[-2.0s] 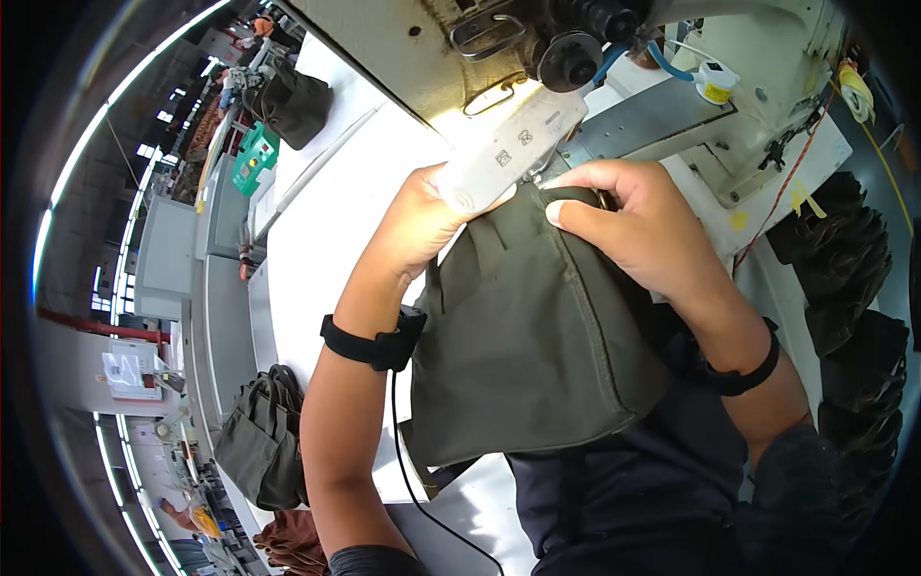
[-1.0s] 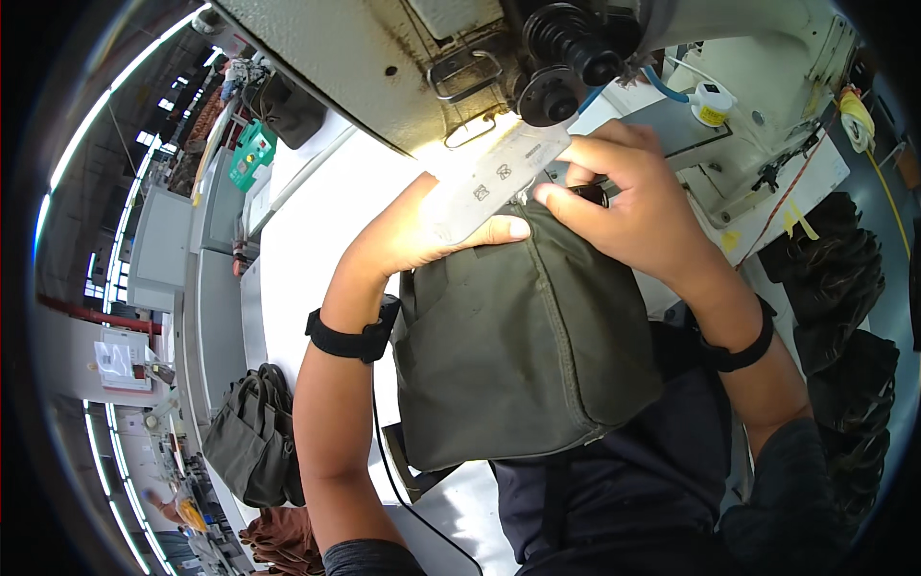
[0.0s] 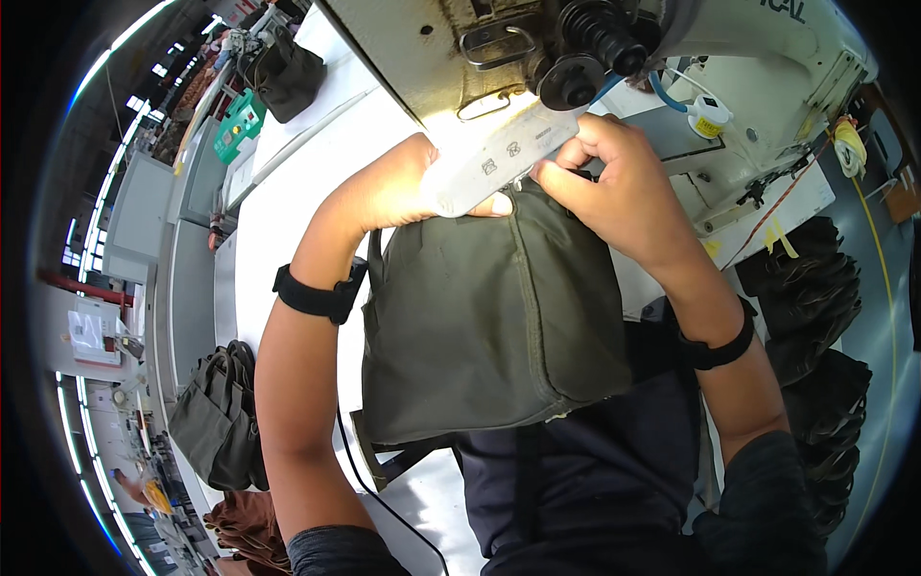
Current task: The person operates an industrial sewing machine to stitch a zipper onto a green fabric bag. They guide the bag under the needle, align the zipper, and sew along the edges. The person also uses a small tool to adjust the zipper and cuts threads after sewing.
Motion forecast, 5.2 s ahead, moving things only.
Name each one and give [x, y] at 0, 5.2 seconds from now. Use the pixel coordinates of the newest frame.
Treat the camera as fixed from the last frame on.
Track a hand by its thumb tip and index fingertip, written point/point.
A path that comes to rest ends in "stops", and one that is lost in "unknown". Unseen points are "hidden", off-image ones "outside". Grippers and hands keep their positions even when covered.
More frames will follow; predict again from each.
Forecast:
olive green fabric bag: [492, 317] [387, 231]
left hand: [505, 212]/[504, 153] [473, 245]/[497, 201]

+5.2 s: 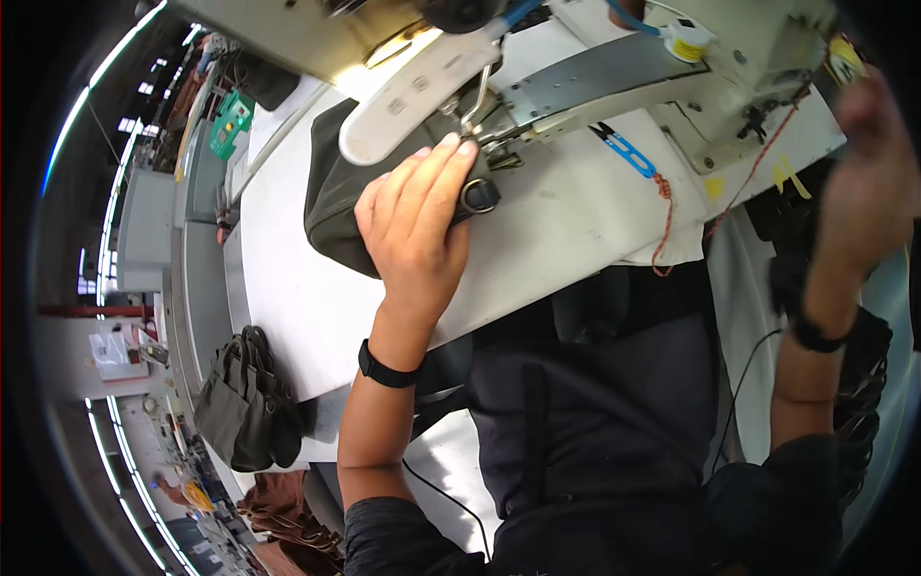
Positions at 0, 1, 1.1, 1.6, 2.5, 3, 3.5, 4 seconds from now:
olive green fabric bag: [360, 194] [355, 188] [348, 183] [349, 174] [370, 189] [380, 183] [375, 199] [376, 192]
left hand: [451, 198]/[466, 149] [464, 207]/[461, 154] [472, 215]/[462, 157] [473, 216]/[457, 151] [473, 197]/[457, 171] [473, 184]/[457, 182] [471, 168]/[459, 165] [459, 166]/[452, 170]

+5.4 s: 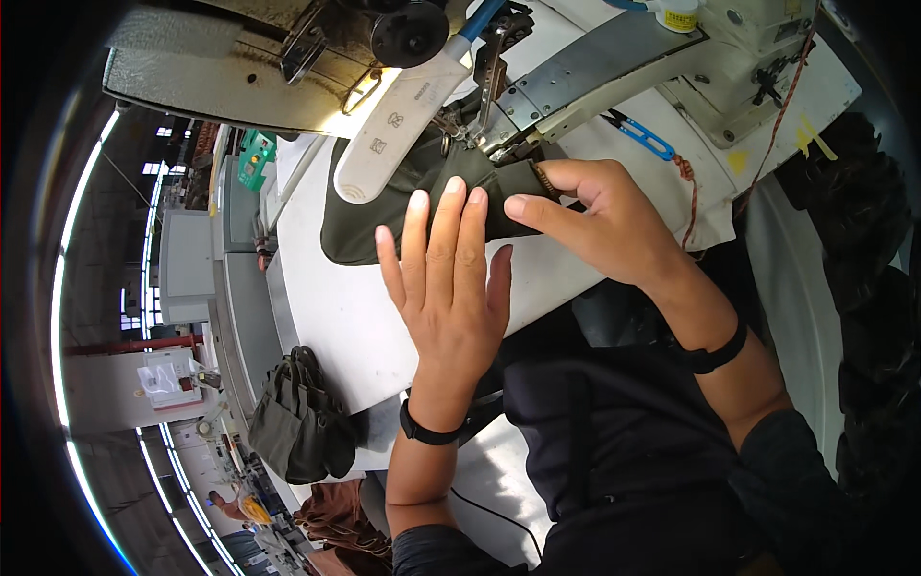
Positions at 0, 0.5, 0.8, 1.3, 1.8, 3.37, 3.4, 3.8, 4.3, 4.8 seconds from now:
olive green fabric bag: [424, 180] [405, 208] [383, 200] [374, 179] [392, 177] [387, 173] [386, 173] [382, 171] [422, 176] [472, 148]
left hand: [492, 242]/[479, 193] [483, 239]/[488, 182] [478, 228]/[475, 167] [477, 220]/[468, 159] [463, 207]/[477, 165] [472, 215]/[474, 161] [472, 216]/[474, 161] [473, 212]/[473, 156] [518, 224]/[470, 157] [527, 200]/[468, 153]
right hand: [517, 210]/[508, 205] [517, 187]/[503, 197] [508, 164]/[509, 188] [507, 130]/[550, 169] [519, 84]/[481, 96] [505, 119]/[509, 118] [505, 118]/[509, 117] [504, 116]/[507, 114] [514, 116]/[517, 113] [518, 135]/[521, 128]

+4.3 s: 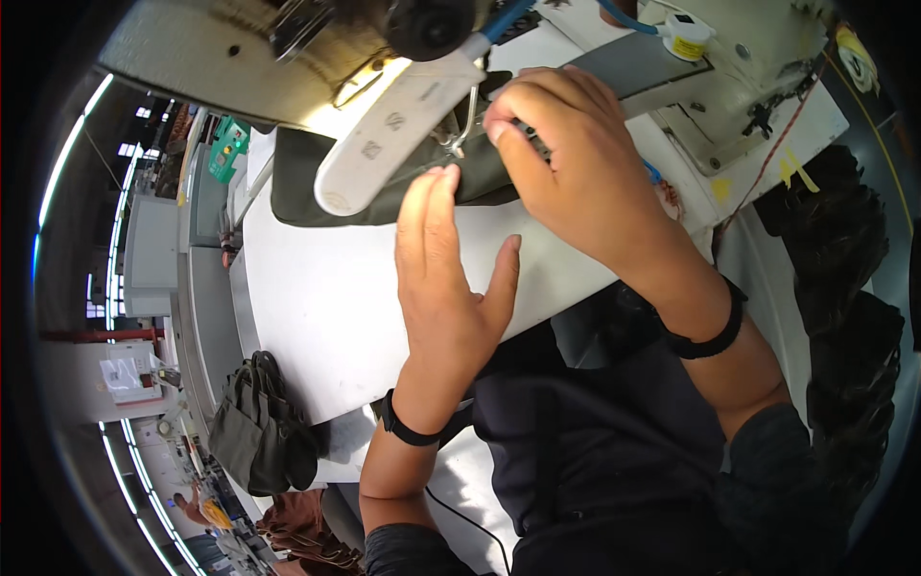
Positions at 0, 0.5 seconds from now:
olive green fabric bag: [403, 184] [458, 158]
left hand: [498, 241]/[456, 168] [508, 216]/[454, 163]
right hand: [506, 128]/[509, 125] [510, 149]/[513, 142]

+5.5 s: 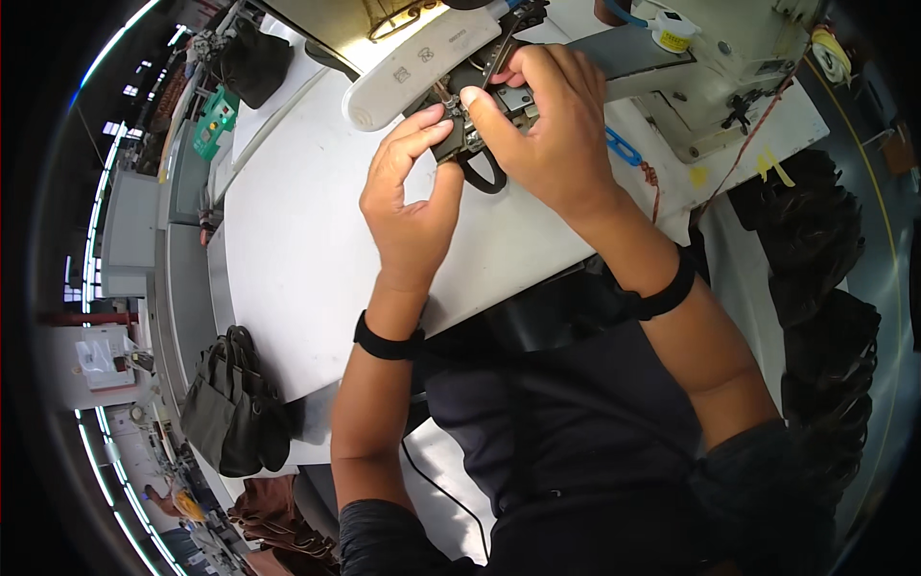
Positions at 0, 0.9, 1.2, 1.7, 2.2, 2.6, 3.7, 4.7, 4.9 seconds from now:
olive green fabric bag: [449, 130] [431, 119] [443, 121] [436, 126] [434, 119] [433, 123] [443, 118] [439, 114] [452, 116]
left hand: [446, 159]/[445, 124] [446, 167]/[451, 144] [450, 172]/[456, 149] [439, 175]/[458, 149] [455, 173]/[461, 142] [468, 173]/[461, 144] [457, 154]/[454, 134] [452, 151]/[450, 132] [448, 147]/[450, 127]
right hand: [477, 97]/[502, 89] [477, 142]/[467, 160] [474, 161]/[463, 163] [475, 168]/[464, 170] [480, 156]/[462, 156] [489, 129]/[484, 162] [483, 124]/[469, 144] [502, 146]/[470, 150] [508, 181]/[492, 186]

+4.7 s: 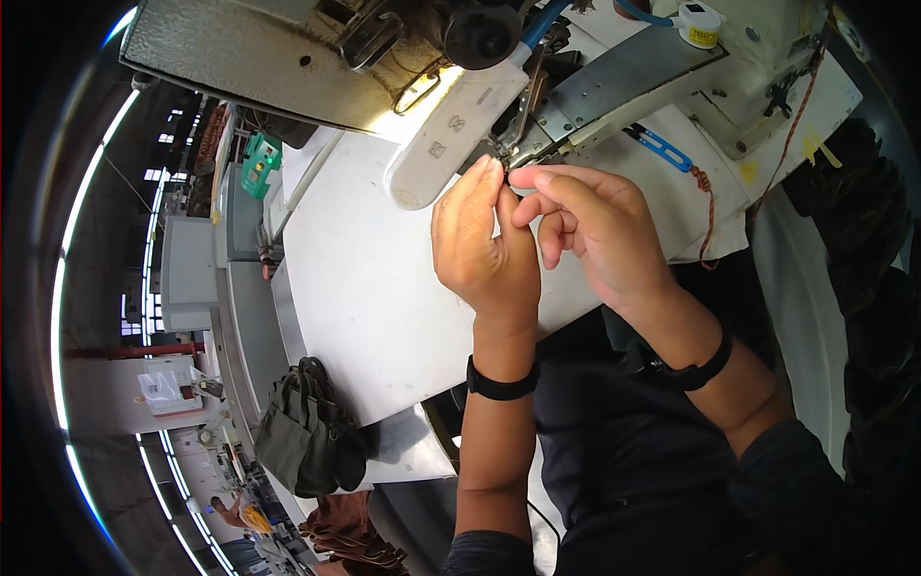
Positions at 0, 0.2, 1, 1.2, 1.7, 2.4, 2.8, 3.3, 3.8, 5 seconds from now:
olive green fabric bag: [482, 150] [496, 150] [492, 144] [476, 160] [471, 145] [449, 191] [448, 205] [421, 243] [523, 320] [523, 316]
left hand: [502, 184]/[497, 166] [497, 181]/[496, 162] [494, 189]/[491, 158] [446, 197]/[457, 139] [435, 155]/[452, 120] [420, 237]/[429, 171] [392, 253]/[389, 220] [347, 191]/[318, 180] [425, 195]/[442, 181] [496, 164]/[509, 165]
right hand: [550, 177]/[520, 182] [562, 205]/[546, 210] [563, 221]/[550, 219] [563, 214]/[560, 188] [497, 205]/[511, 168] [523, 144]/[517, 145] [508, 128]/[500, 133] [552, 163]/[515, 194] [543, 226]/[551, 241] [537, 172]/[574, 214]

